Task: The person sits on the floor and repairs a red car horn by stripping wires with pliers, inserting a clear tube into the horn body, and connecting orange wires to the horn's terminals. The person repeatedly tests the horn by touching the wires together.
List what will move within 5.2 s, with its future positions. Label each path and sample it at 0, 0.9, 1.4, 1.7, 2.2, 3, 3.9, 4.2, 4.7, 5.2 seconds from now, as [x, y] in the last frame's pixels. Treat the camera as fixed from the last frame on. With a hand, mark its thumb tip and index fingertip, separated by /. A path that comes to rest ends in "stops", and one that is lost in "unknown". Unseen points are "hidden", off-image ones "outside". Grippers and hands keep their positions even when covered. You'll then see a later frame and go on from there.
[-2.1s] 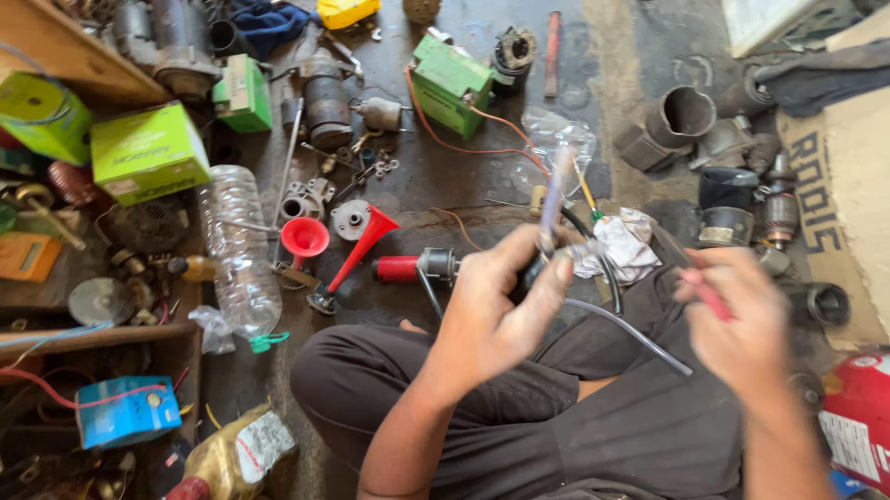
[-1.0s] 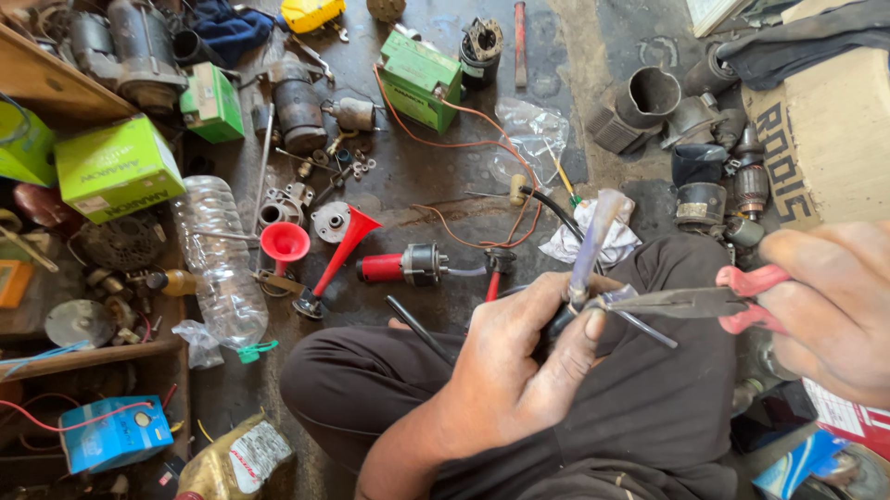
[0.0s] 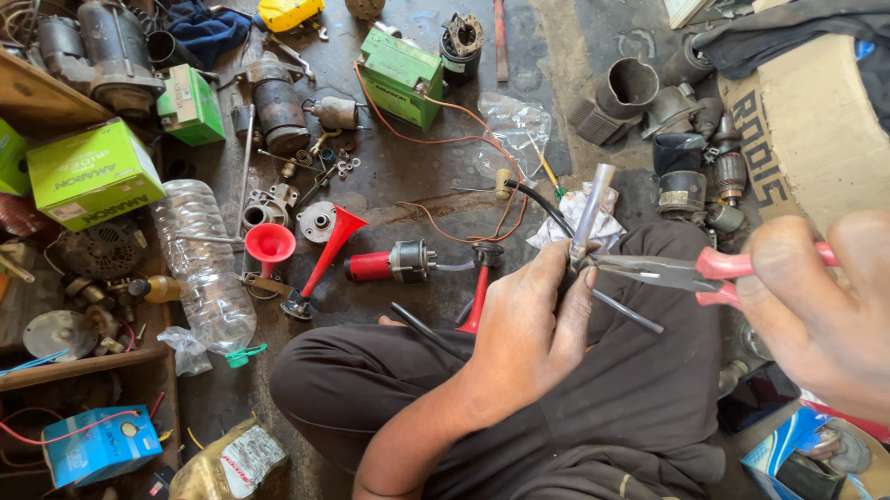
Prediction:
red-handled pliers: [691, 275] [683, 290] [645, 318] [693, 294] [614, 302] [607, 301] [638, 294] [636, 301] [642, 288] [619, 303]
long black hose with Y-connector: [459, 353] [471, 333] [495, 292] [476, 294] [564, 257] [497, 299] [511, 302] [525, 346] [515, 325] [503, 336]
left hand: [591, 276]/[585, 251] [592, 264]/[580, 226] [606, 266]/[609, 235] [587, 259]/[599, 217] [588, 265]/[583, 201] [597, 252]/[580, 197] [629, 228]/[621, 191] [630, 237]/[614, 204] [615, 244]/[606, 198] [600, 243]/[596, 234]
right hand: [726, 284]/[761, 242] [720, 322]/[702, 319] [667, 340]/[692, 372] [711, 388]/[685, 351] [640, 392]/[597, 346] [641, 395]/[599, 361] [636, 383]/[592, 337] [634, 394]/[597, 343] [644, 391]/[629, 366] [638, 393]/[592, 354]

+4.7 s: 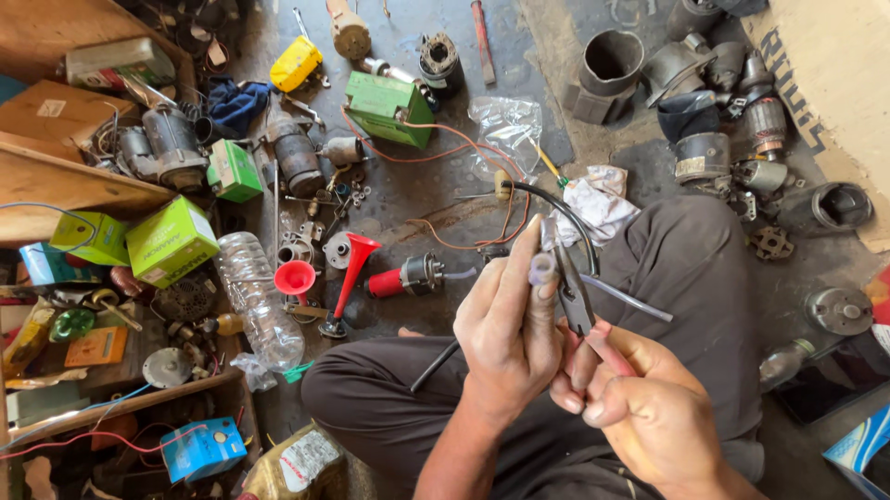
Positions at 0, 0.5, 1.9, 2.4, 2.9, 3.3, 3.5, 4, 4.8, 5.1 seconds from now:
red-handled pliers: [580, 312] [568, 325] [661, 287] [649, 257] [573, 228] stops
long black hose with Y-connector: [442, 358] [433, 369] [533, 321] [391, 347] [393, 333] [485, 321] [542, 333] [549, 339] [547, 344] [542, 348]
left hand: [545, 270]/[529, 225] [531, 270]/[524, 261] [585, 332]/[547, 336] [348, 329]/[360, 353] [401, 323]/[402, 308] [460, 295]/[446, 274] [453, 291]/[441, 265] [457, 281]/[452, 272] stops
right hand: [610, 415]/[599, 387] [611, 416]/[568, 374] [674, 387]/[665, 355] [650, 271]/[653, 270] [481, 294]/[479, 279] [489, 279]/[496, 259] [526, 237]/[540, 218] [478, 273]/[476, 267] stops

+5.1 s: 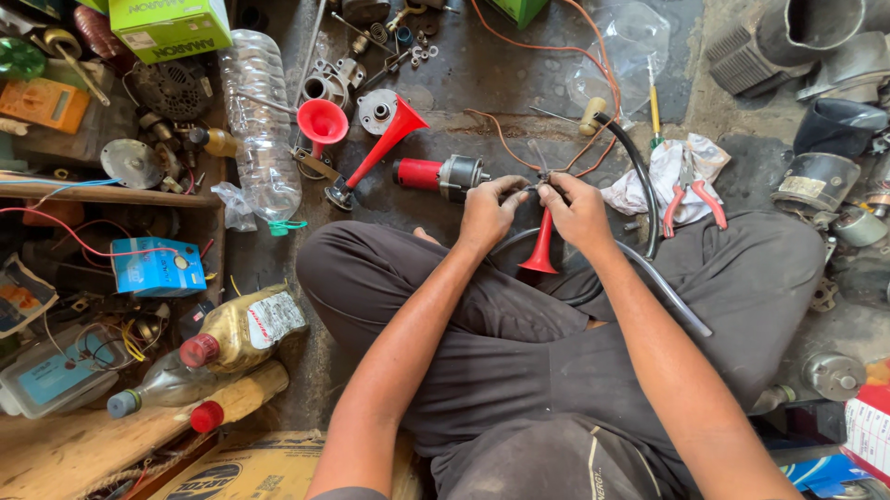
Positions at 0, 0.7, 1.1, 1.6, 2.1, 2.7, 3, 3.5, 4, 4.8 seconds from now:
left hand: [525, 193]/[524, 181] [519, 196]/[516, 189] [521, 195]/[521, 184] [521, 198]/[521, 188] [517, 194]/[517, 182] [516, 199]/[517, 190] [517, 198]/[520, 186] [514, 200]/[512, 199] stops
right hand: [545, 190]/[544, 185] [538, 195]/[541, 180] [540, 193]/[545, 179] [538, 195]/[541, 181] [537, 188]/[539, 180] [531, 197]/[534, 184] [534, 196]/[531, 196] [536, 192]/[537, 200] [528, 199]/[530, 200] [526, 195]/[531, 188]

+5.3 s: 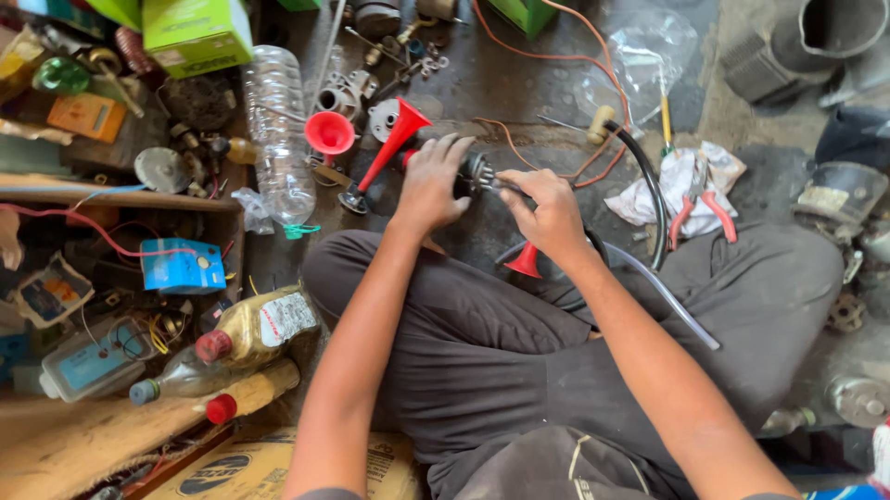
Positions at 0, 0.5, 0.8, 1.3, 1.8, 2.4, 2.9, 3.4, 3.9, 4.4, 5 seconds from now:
long black hose with Y-connector: [595, 246] [586, 292] [595, 290] [625, 223] [609, 287] [618, 286] [619, 282] [723, 142] stops
long clear tube: [633, 261] [633, 261] [633, 261] [633, 261] [633, 261] [633, 261] [633, 261] [613, 261] [657, 280] [626, 290] [594, 300]
left hand: [465, 199]/[465, 138] [476, 197]/[475, 143] [475, 199]/[474, 145] [479, 198]/[477, 142] [478, 200]/[479, 143] [479, 203]/[480, 145] [477, 201]/[480, 144] [478, 197]/[484, 144] [485, 196]/[489, 141] [482, 200]/[491, 147] [496, 196]/[510, 148]
right hand: [505, 195]/[503, 176] [500, 169]/[499, 162] [496, 167]/[498, 159] [492, 169]/[491, 163] [503, 177]/[510, 169] [497, 179]/[505, 172] [499, 178]/[507, 171] [579, 260]/[574, 243] [614, 276]/[617, 272] unknown

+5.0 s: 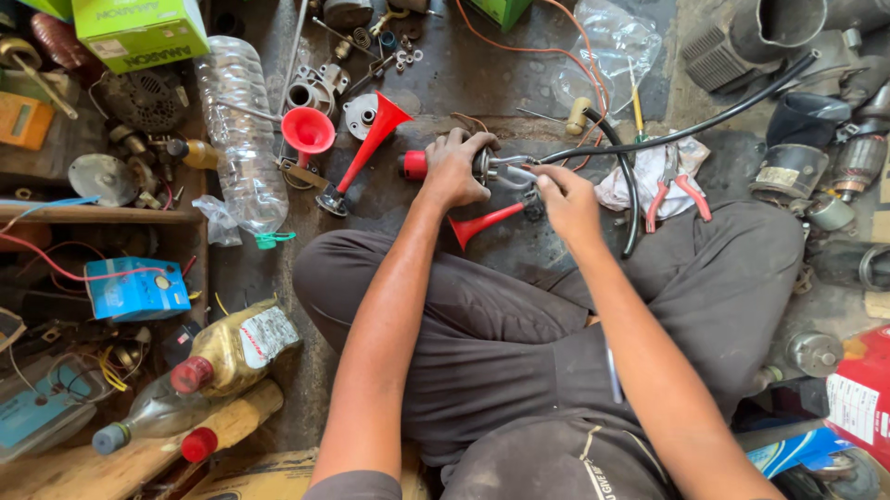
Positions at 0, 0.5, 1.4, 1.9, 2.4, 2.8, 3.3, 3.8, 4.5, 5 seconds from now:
long clear tube: [591, 285] [590, 328] [572, 329] [569, 327] [567, 326] [567, 294] [566, 289] [579, 286] [615, 247] [615, 247]
red and silver air compressor: [446, 165] [445, 166] [446, 166] [446, 166] [445, 167] [446, 170] [446, 169] [449, 168] [452, 182] [474, 164]
short black hose: [629, 178] [629, 178] [629, 178] [629, 178] [629, 178] [629, 178] [629, 178] [629, 178] [623, 162] [622, 153]
left hand: [482, 192]/[494, 144] [483, 195]/[494, 145] [485, 195]/[494, 144] [485, 195]/[494, 145] [486, 196]/[495, 144] [482, 202]/[493, 140] [482, 200]/[496, 146] [484, 200]/[496, 145] [485, 205]/[493, 152] [511, 185]/[525, 140]
right hand: [542, 184]/[536, 178] [526, 174]/[528, 168] [521, 177]/[523, 172] [524, 175]/[526, 169] [523, 174]/[526, 169] [511, 180]/[514, 175] [506, 180]/[509, 173] [505, 183]/[508, 174] [641, 105]/[651, 100] unknown

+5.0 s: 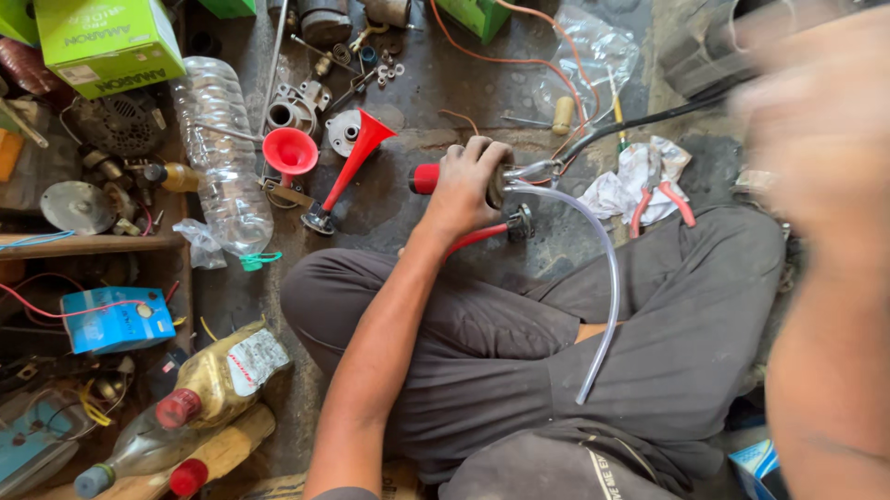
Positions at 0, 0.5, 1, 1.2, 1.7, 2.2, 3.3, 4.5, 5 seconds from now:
red and silver air compressor: [459, 181] [459, 174] [458, 174] [463, 177] [470, 178] [444, 164] [452, 172] stops
short red horn trumpet: [289, 153] [289, 153] [289, 153] [289, 153] [289, 153] [289, 153] [252, 154] [493, 270] [494, 292]
short black hose: [602, 163] [600, 151] [591, 156] [686, 213] [654, 235] [539, 207] [569, 202] [539, 197] [554, 203]
left hand: [496, 199]/[507, 155] [499, 184]/[507, 136] [507, 198]/[519, 148] [510, 206]/[521, 152] [517, 208]/[518, 154] [473, 188]/[492, 151] [279, 165]/[251, 157] [460, 215]/[472, 209] [525, 241]/[502, 193]

